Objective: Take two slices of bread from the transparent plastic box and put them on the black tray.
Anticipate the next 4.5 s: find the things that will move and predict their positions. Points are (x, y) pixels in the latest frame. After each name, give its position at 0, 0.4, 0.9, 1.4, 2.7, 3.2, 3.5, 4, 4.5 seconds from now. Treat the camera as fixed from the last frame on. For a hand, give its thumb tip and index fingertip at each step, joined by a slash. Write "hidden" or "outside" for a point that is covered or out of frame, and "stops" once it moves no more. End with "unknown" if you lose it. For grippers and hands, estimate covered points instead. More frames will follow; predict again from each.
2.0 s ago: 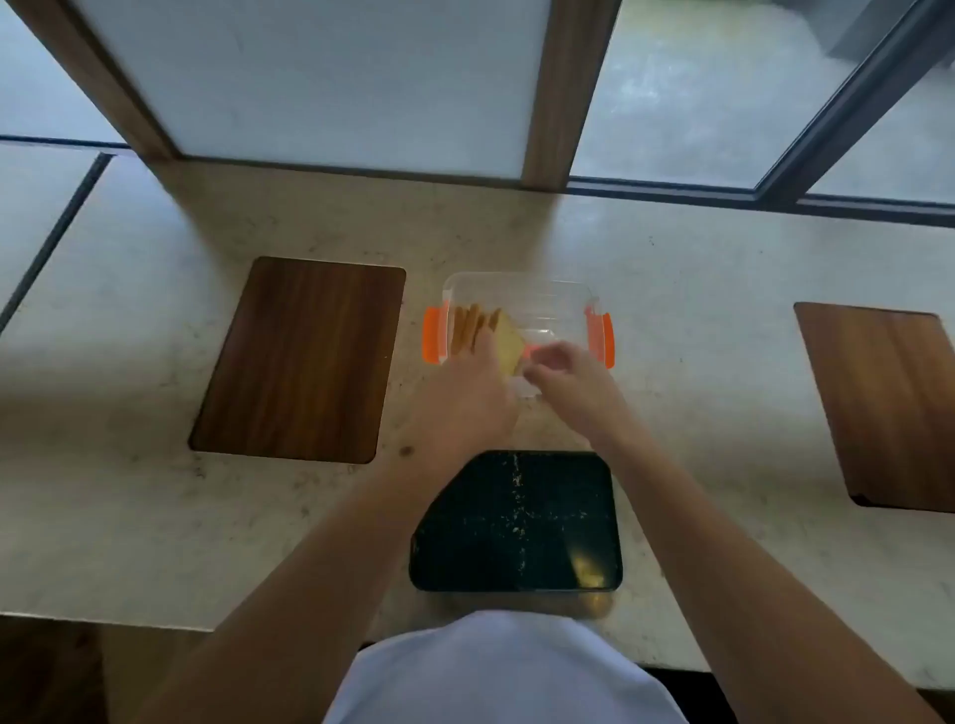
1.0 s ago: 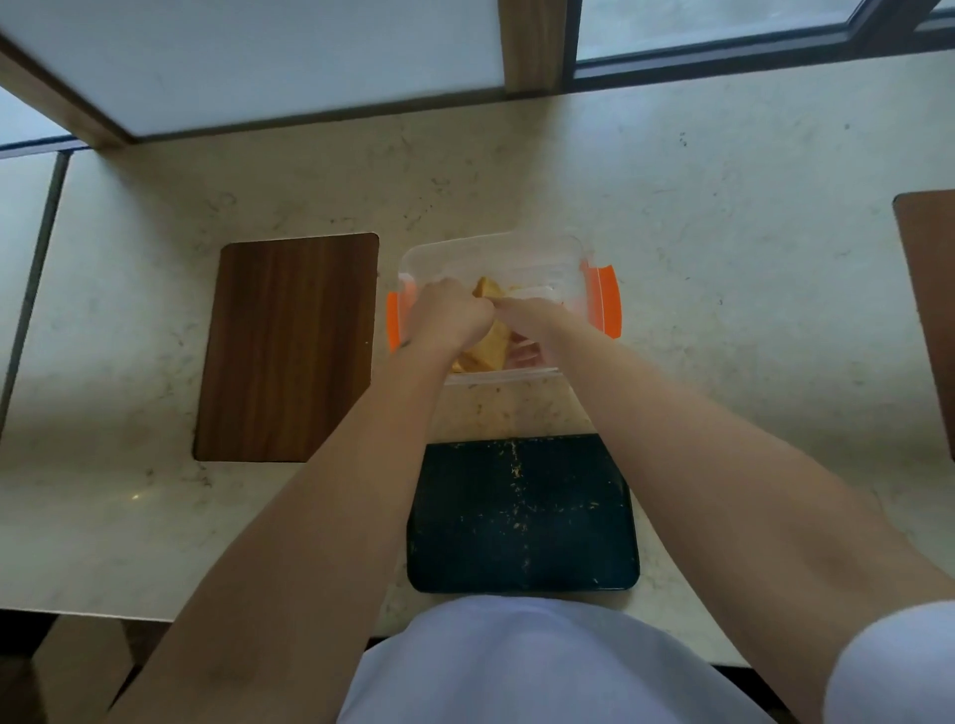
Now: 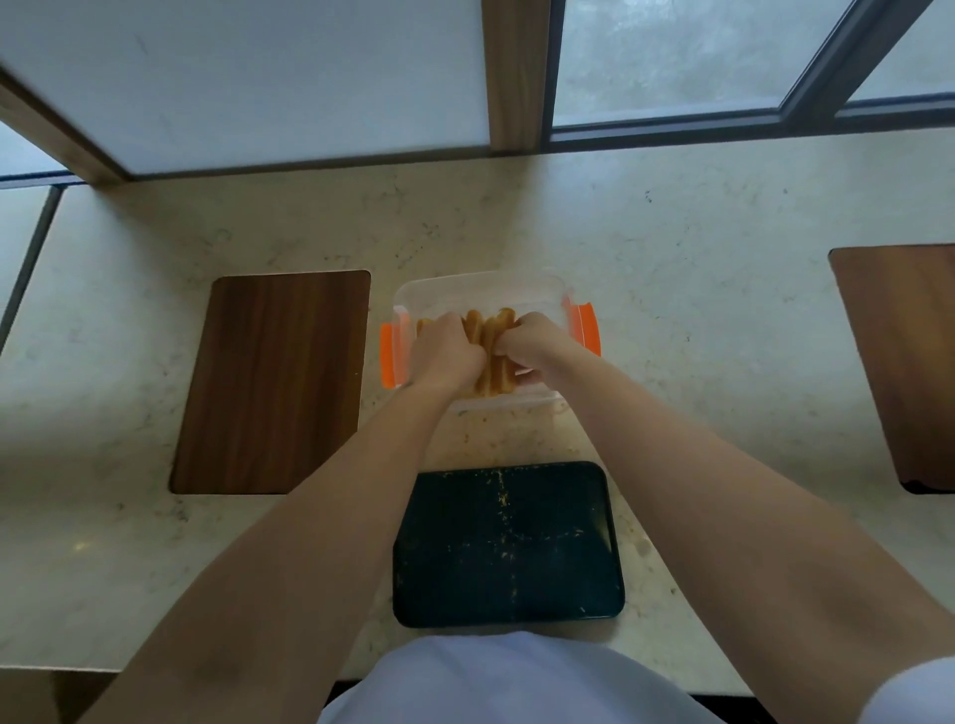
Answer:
slice of bread: (492, 349) (500, 325) (496, 438) (443, 509) (432, 510) (432, 501) (442, 509) stops
slice of bread: (475, 331) (457, 329) (384, 431) (340, 557) (339, 579) (351, 584) (371, 564) (444, 579) (439, 580)
left hand: (468, 344)/(470, 345) (448, 320)/(442, 299) (358, 425)/(345, 403) (312, 564)/(308, 541) (314, 584)/(316, 562) (324, 587)/(326, 568) (356, 585)/(331, 551) (407, 580)/(399, 567) (399, 591)/(401, 589)
right hand: (498, 345)/(499, 343) (509, 319)/(507, 308) (510, 428)/(501, 413) (457, 517)/(462, 517) (418, 572)/(431, 551) (414, 552)/(424, 536) (419, 564)/(421, 573) (474, 571)/(467, 561) (475, 577)/(473, 551)

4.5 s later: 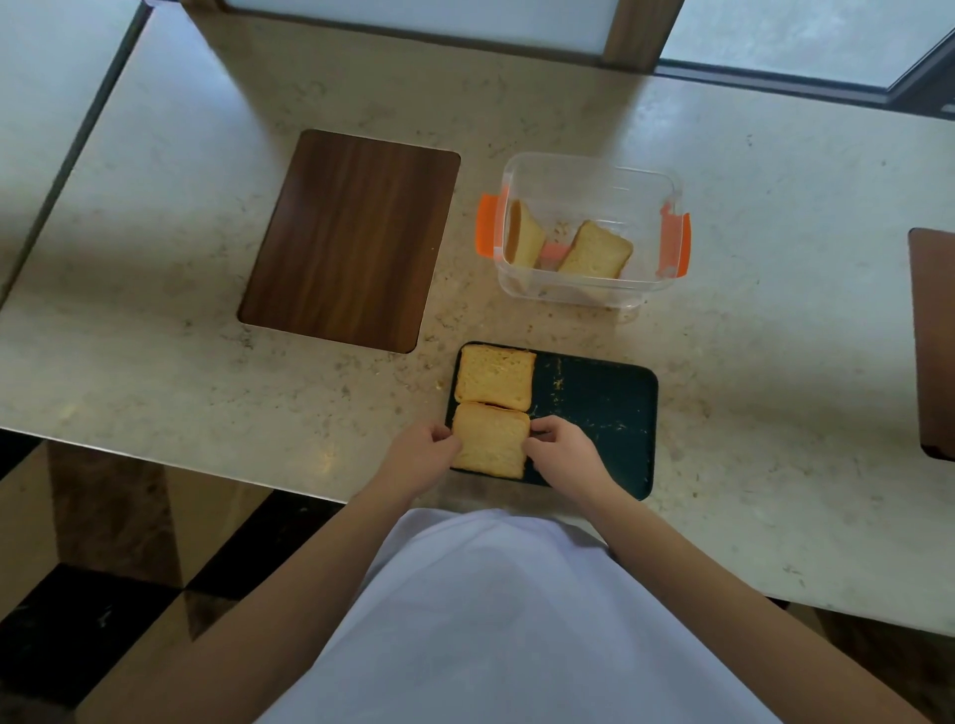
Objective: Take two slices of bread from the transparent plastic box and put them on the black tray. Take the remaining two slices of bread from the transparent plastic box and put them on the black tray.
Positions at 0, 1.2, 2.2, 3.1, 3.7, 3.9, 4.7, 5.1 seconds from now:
slice of bread: (595, 254) (595, 254) (595, 254) (589, 236) (665, 259) (635, 380) (618, 393) (618, 398)
slice of bread: (524, 236) (524, 236) (515, 229) (525, 248) (533, 265) (491, 378) (495, 413) (497, 417)
left hand: (456, 440)/(454, 442) (467, 416)/(457, 412) (589, 185)/(556, 203) (567, 210)/(557, 192) (517, 284)/(510, 262) (483, 395)/(478, 370) (482, 426)/(480, 400) (482, 423)/(478, 401)
right hand: (527, 442)/(525, 424) (517, 439)/(521, 433) (589, 218)/(603, 230) (598, 224)/(591, 231) (684, 282)/(666, 261) (647, 402)/(633, 386) (621, 404)/(621, 406) (628, 416)/(621, 426)

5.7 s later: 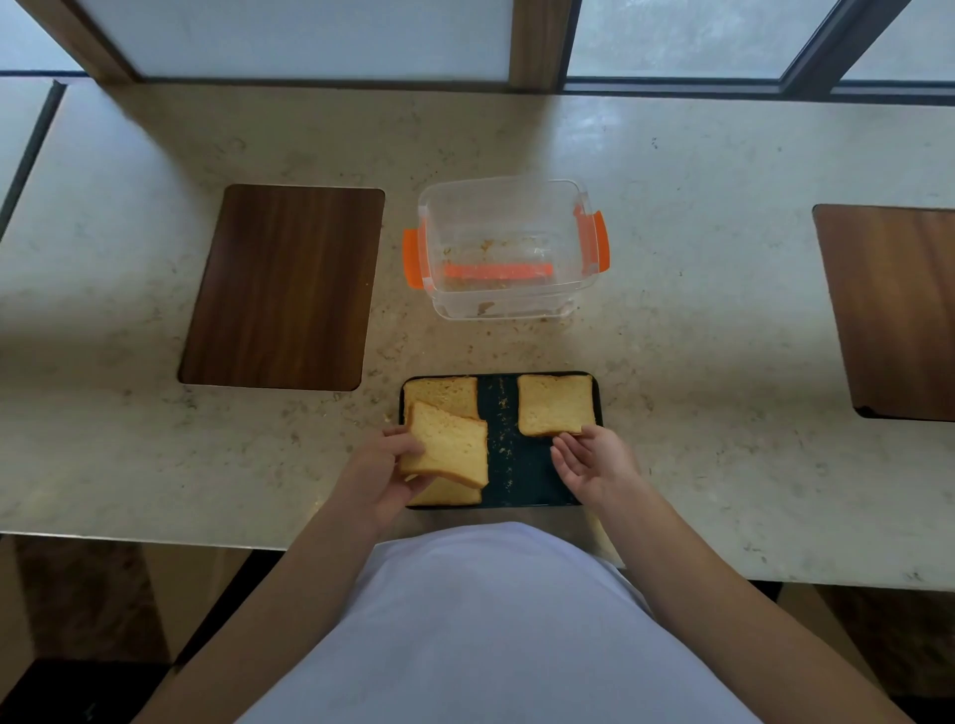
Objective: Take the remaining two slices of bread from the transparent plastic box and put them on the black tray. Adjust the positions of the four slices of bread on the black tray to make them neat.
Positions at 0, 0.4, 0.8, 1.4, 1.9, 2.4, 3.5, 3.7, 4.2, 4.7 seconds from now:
slice of bread: (446, 493) (446, 493) (446, 493) (446, 493) (446, 493) (446, 493) (446, 493) (446, 493) (437, 472) (431, 474)
slice of bread: (445, 443) (448, 446) (490, 436) (561, 462) (570, 471) (566, 470) (559, 464) stops
left hand: (429, 454)/(416, 432) (429, 455)/(418, 431) (469, 446)/(460, 423) (531, 463)/(518, 439) (539, 463)/(518, 437) (539, 460)/(520, 438) (419, 416)/(411, 419) (425, 412)/(419, 420) (417, 439)/(417, 441) (414, 463)/(408, 469)
right hand: (576, 432)/(567, 434) (566, 430)/(559, 433) (554, 435)/(546, 433) (601, 451)/(587, 443) (596, 459)/(594, 447) (588, 473)/(592, 472) (466, 422)/(476, 414) (469, 421)/(479, 411) (479, 452)/(494, 465) (472, 472)/(489, 478)

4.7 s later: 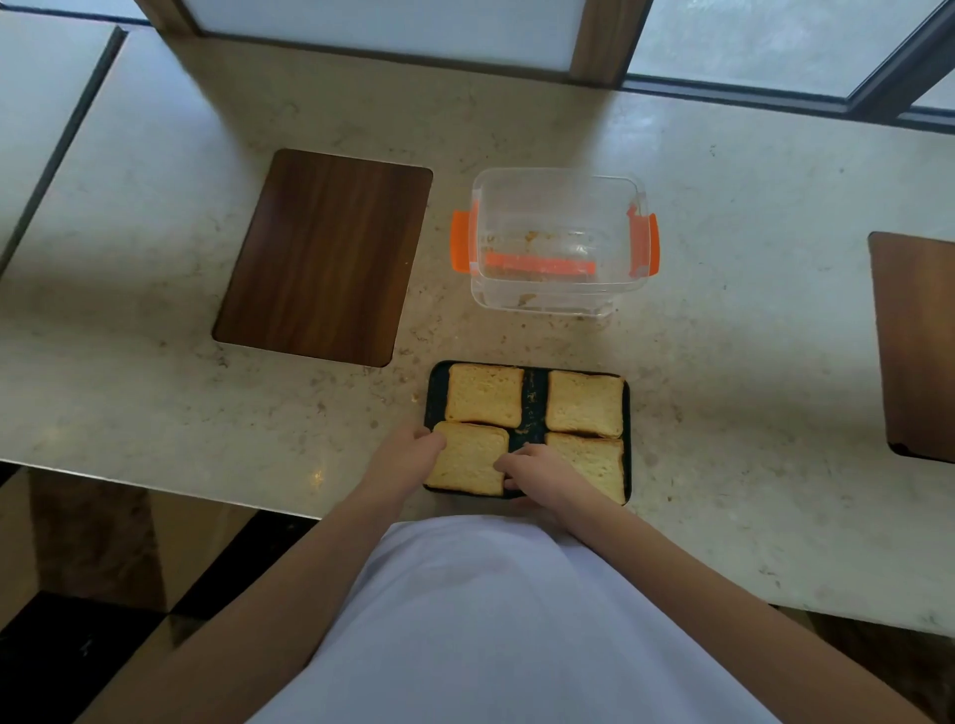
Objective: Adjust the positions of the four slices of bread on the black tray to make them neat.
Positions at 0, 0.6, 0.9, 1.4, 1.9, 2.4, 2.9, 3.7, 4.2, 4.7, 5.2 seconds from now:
slice of bread: (467, 458) (510, 459) (510, 459) (510, 459) (510, 459) (510, 459) (486, 451) (480, 456) (468, 450) stops
left hand: (442, 446)/(435, 451) (549, 401)/(544, 393) (570, 393)/(562, 399) (557, 395)/(553, 400) (555, 444)/(544, 441) (518, 428)/(525, 427) (458, 415)/(443, 406) (461, 415)/(461, 418) (557, 419)/(530, 399) (563, 429)/(534, 407) (562, 428)/(540, 407)
right hand: (497, 461)/(511, 469) (617, 409)/(623, 408) (612, 416)/(623, 428) (607, 415)/(613, 427) (613, 458)/(609, 464) (607, 449)/(611, 440) (507, 436)/(515, 431) (505, 425)/(515, 415) (620, 439)/(628, 429) (604, 437)/(608, 418) (602, 436)/(604, 421)

